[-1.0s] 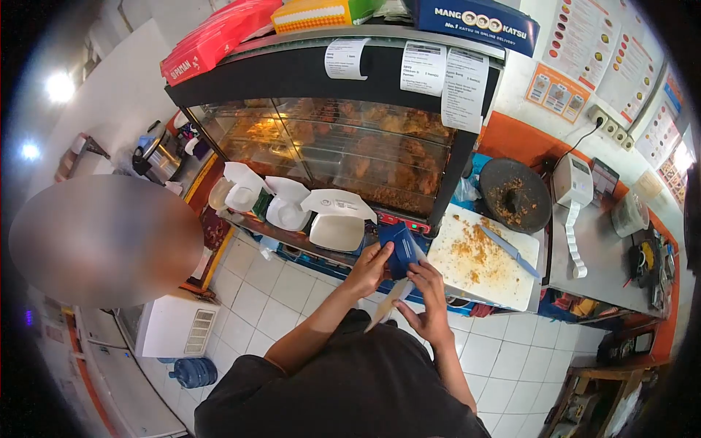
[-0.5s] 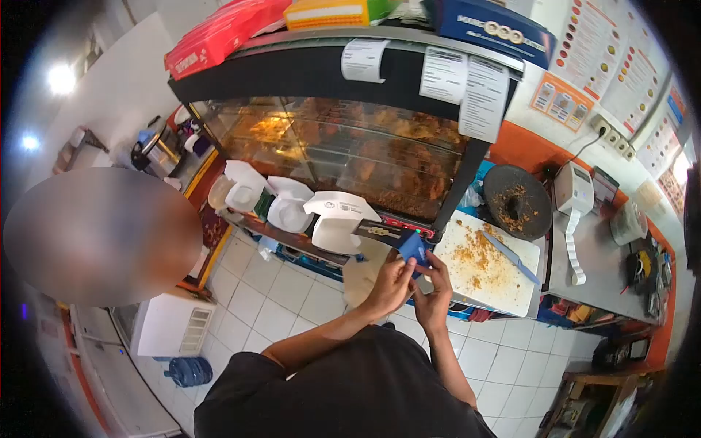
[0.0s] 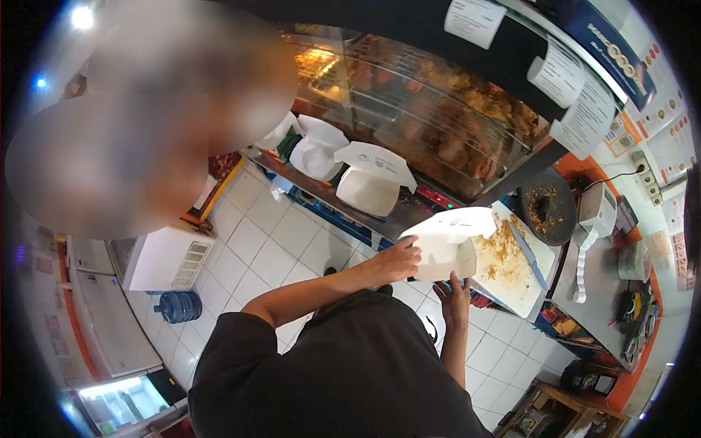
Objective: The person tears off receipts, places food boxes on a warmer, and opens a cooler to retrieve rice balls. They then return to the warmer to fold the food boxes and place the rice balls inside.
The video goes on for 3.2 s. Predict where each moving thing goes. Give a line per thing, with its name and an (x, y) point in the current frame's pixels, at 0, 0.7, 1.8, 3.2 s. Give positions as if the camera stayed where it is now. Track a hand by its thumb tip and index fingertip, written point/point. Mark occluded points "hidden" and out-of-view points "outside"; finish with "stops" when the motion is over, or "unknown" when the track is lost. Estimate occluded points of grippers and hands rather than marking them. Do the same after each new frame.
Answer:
blue and white paper food box: (446, 245) (437, 219) hidden hidden
left hand: (413, 270)/(417, 268) (268, 259)/(269, 245) (223, 273)/(225, 275) (99, 135)/(94, 133)
right hand: (450, 275)/(461, 266) (409, 250)/(410, 251) (198, 165)/(201, 161) (131, 94)/(133, 96)

